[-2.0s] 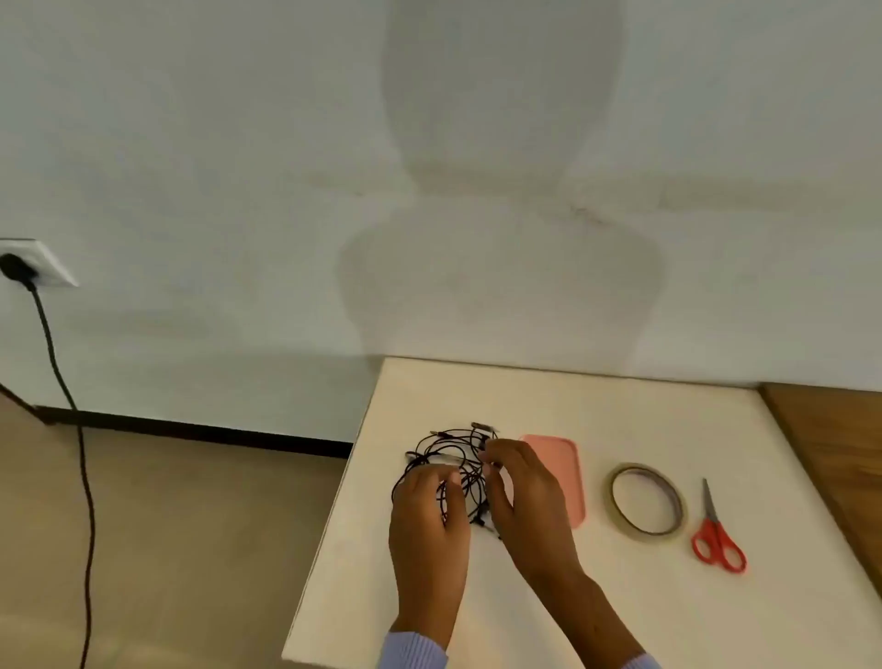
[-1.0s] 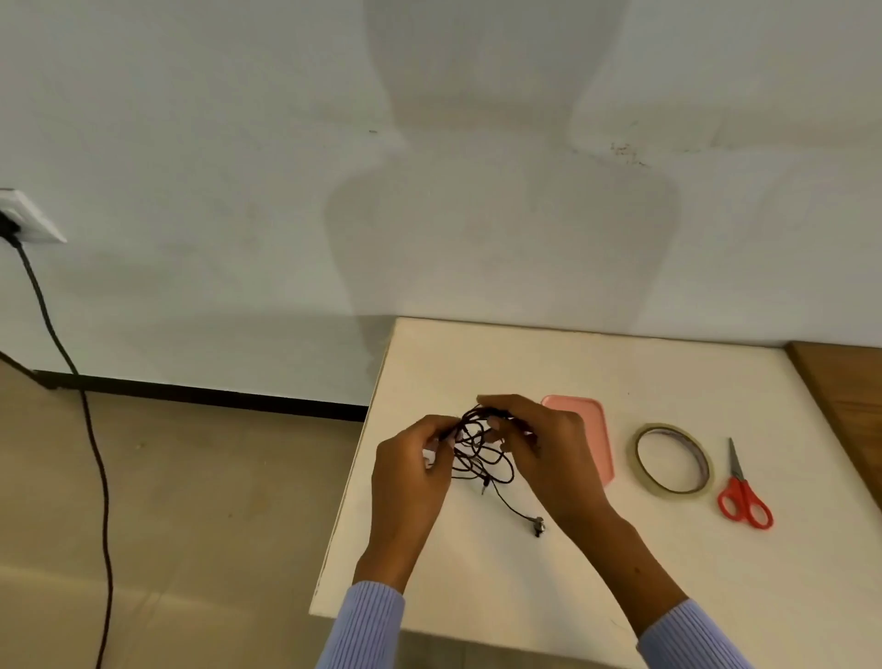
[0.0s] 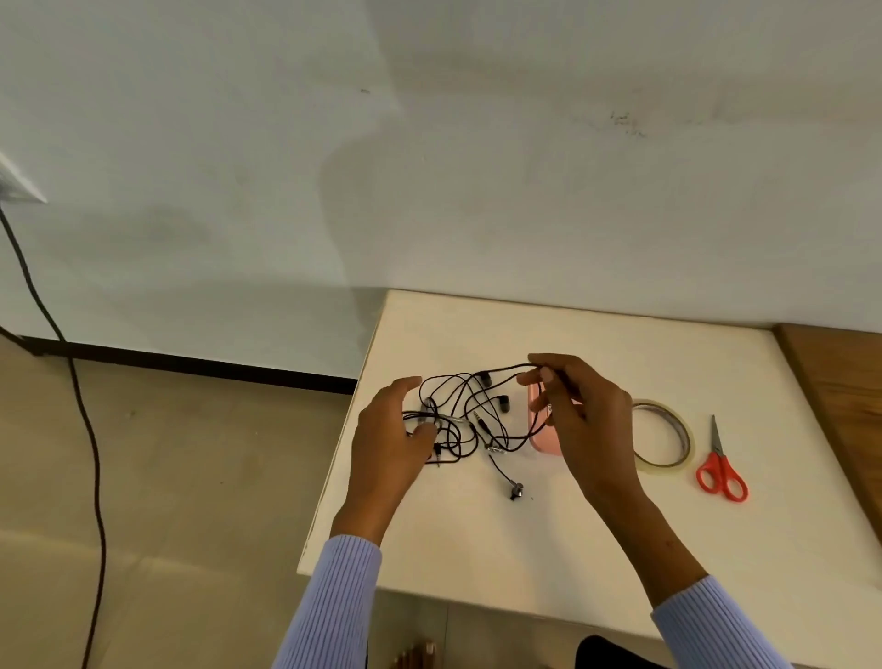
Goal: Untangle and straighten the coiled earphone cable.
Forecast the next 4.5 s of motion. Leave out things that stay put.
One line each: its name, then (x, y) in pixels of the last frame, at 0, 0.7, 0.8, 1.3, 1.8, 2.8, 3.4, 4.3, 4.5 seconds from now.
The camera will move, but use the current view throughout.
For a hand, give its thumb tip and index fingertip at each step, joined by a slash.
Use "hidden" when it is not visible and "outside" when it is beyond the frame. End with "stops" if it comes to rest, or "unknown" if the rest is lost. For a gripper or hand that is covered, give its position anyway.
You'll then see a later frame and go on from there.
black wired earphones: (493, 397) (494, 392) (500, 381) (512, 344) (502, 357) (523, 284) (582, 434) (533, 459) (531, 449)
black earphones with silver earbuds: (441, 436) (436, 469) (436, 469) (436, 469) (436, 469) (436, 469) (436, 469) (430, 416) (443, 382)
left hand: (428, 418)/(420, 376) (459, 373)/(467, 372) (484, 373)/(495, 370) (506, 393)/(483, 348) (495, 317)/(498, 304) (433, 318)/(431, 316) (559, 423)/(560, 409) (452, 433)/(451, 432) (446, 402)/(448, 390)
right hand: (552, 373)/(532, 358) (487, 407)/(507, 364) (470, 406)/(484, 377) (509, 332)/(477, 336) (487, 405)/(509, 359) (612, 244)/(584, 262) (586, 488)/(607, 437) (542, 460)/(537, 463) (541, 455)/(531, 452)

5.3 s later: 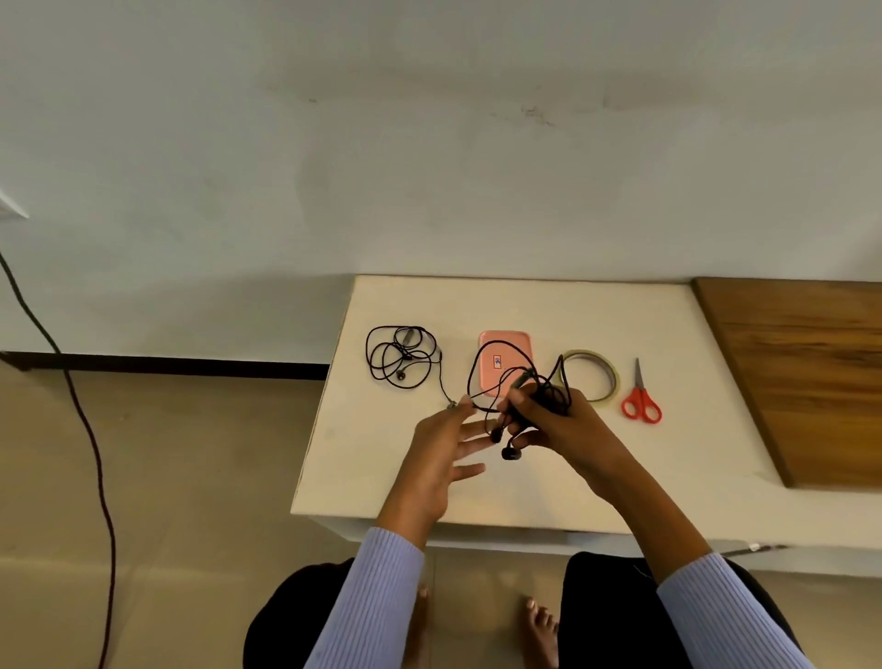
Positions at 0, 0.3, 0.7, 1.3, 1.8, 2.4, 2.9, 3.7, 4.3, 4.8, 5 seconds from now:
black wired earphones: (518, 393) (504, 408) (487, 424) (471, 417) (461, 431) (493, 425) (499, 428) (491, 424) (490, 421) (504, 429) (495, 428)
left hand: (469, 398)/(484, 409) (461, 400)/(464, 394) (423, 406)/(422, 387) (435, 399)/(440, 388) (423, 398)/(431, 385) (471, 393)/(479, 380) (492, 415)/(491, 403) (461, 384)/(454, 353) (433, 383)/(433, 380) (455, 402)/(454, 372) (470, 389)/(470, 369)
right hand: (510, 392)/(498, 412) (502, 422)/(507, 425) (540, 458)/(529, 395) (488, 408)/(480, 405) (481, 418)/(483, 411) (496, 390)/(499, 388) (503, 369)/(503, 359) (499, 384)/(495, 372) (496, 390)/(493, 380) (484, 391)/(481, 385) (467, 391)/(463, 384)

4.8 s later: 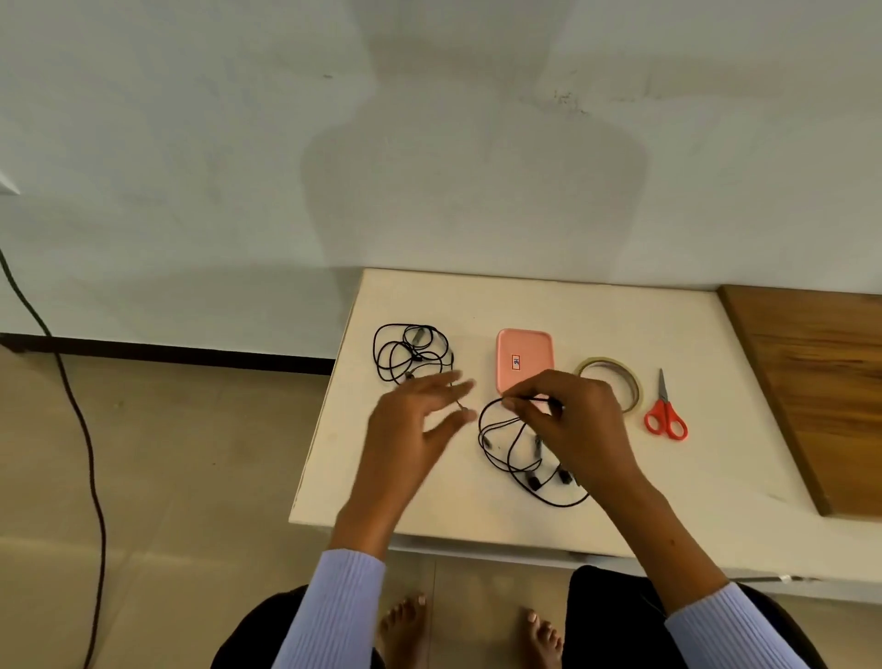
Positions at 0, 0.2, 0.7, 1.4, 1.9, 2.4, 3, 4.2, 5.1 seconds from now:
black wired earphones: (526, 444) (518, 444) (551, 429) (536, 454) (557, 431) (535, 442) (526, 385) (512, 383) (501, 382)
left hand: (475, 413)/(474, 380) (492, 400)/(492, 378) (433, 387)/(437, 376) (495, 405)/(502, 382) (429, 395)/(443, 368) (497, 400)/(507, 367) (426, 381)/(434, 364) (422, 397)/(428, 369) (418, 389)/(422, 363)
right hand: (506, 402)/(504, 396) (488, 402)/(484, 394) (545, 391)/(542, 384) (500, 411)/(496, 400) (548, 392)/(545, 384) (503, 397)/(499, 391) (550, 390)/(547, 382) stops

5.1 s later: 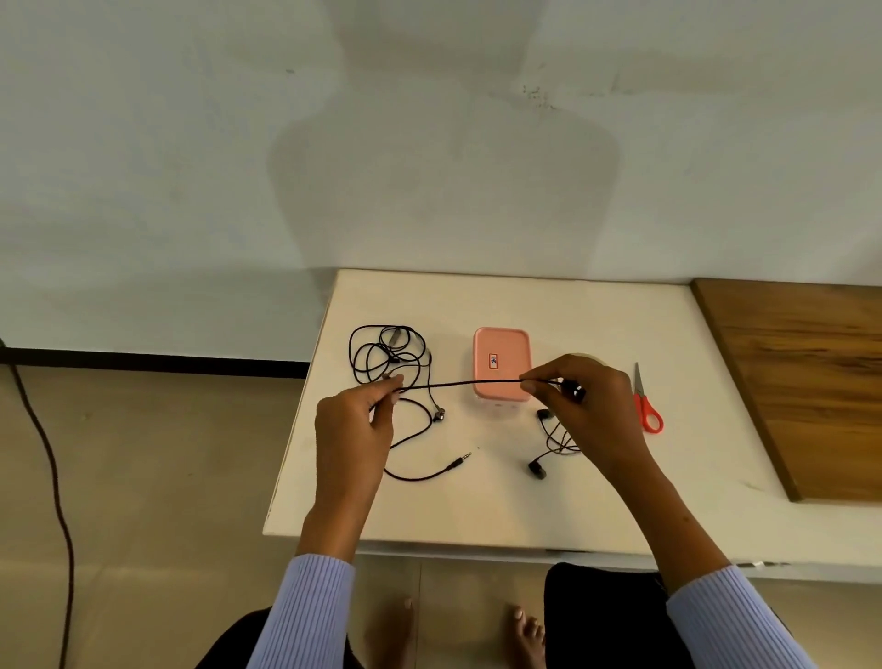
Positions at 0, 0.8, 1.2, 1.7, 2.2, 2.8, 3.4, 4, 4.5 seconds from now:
black wired earphones: (475, 382) (478, 388) (476, 380) (484, 397) (474, 401) (479, 380) (476, 394) (477, 377) (478, 384)
left hand: (391, 392)/(394, 366) (433, 388)/(441, 369) (413, 379)/(419, 362) (476, 399)/(486, 374) (437, 388)/(450, 368) (451, 395)/(471, 349) (461, 385)/(467, 377) (452, 359)/(461, 355) (465, 352)/(475, 346)
right hand: (527, 382)/(523, 378) (514, 393)/(510, 385) (533, 390)/(532, 384) (487, 397)/(484, 390) (489, 398)/(485, 378) (495, 388)/(489, 371) (491, 406)/(498, 394) (512, 390)/(508, 376) (492, 378)/(498, 375)

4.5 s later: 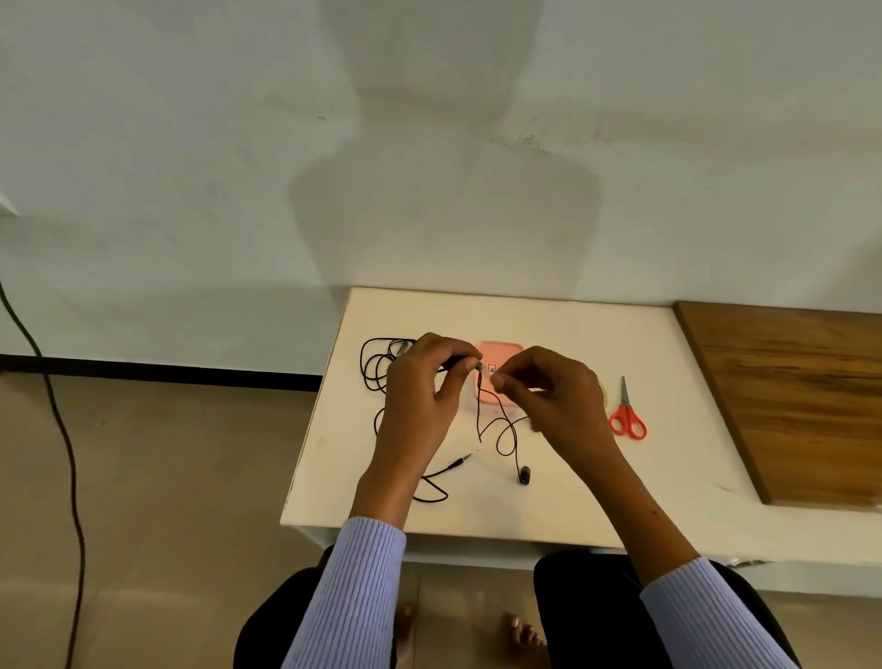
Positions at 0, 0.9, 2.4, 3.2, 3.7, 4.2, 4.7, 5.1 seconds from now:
black wired earphones: (480, 383) (487, 394) (474, 382) (486, 399) (493, 400) (485, 373) (472, 407) (499, 406)
left hand: (469, 356)/(478, 351) (472, 362)/(482, 359) (433, 335)/(439, 329) (465, 359)/(480, 354) (481, 359)/(493, 355) (450, 352)/(463, 348) (442, 381)/(453, 361) (498, 394)/(507, 404)
right hand: (491, 380)/(496, 376) (495, 383)/(500, 376) (572, 399)/(569, 422) (567, 429)/(550, 426) (501, 378)/(485, 375) (542, 395)/(531, 401) (535, 400)/(534, 406) (510, 399)/(512, 406)

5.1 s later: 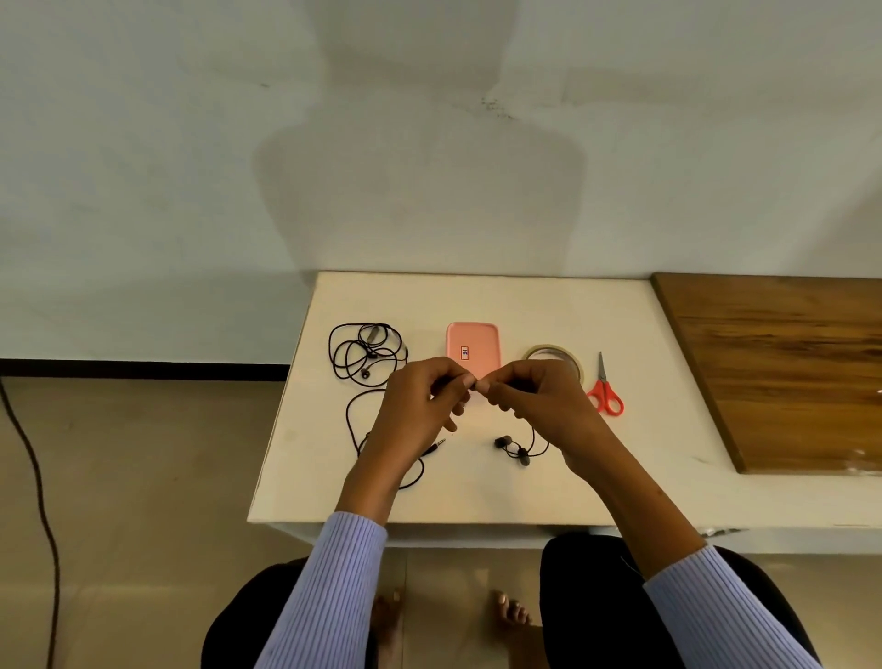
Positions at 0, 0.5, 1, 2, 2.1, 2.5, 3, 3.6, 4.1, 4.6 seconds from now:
black wired earphones: (466, 389) (460, 374) (454, 375) (450, 431) (455, 438) (456, 430) (442, 425) (442, 429) (440, 435) (433, 435)
left hand: (465, 376)/(474, 386) (440, 360)/(440, 369) (434, 355)/(438, 362) (472, 374)/(484, 360) (488, 374)/(499, 378) (473, 368)/(472, 385) (455, 361)/(452, 379) (448, 361)/(456, 340) (463, 371)/(459, 383) (400, 378)/(412, 375)
right hand: (477, 381)/(479, 388) (503, 391)/(505, 395) (493, 393)/(483, 391) (486, 393)/(487, 398) (481, 387)/(484, 395) (497, 384)/(490, 394) (508, 394)/(509, 402) (501, 397)/(502, 406) (507, 397)/(504, 389) (519, 412)/(519, 403)

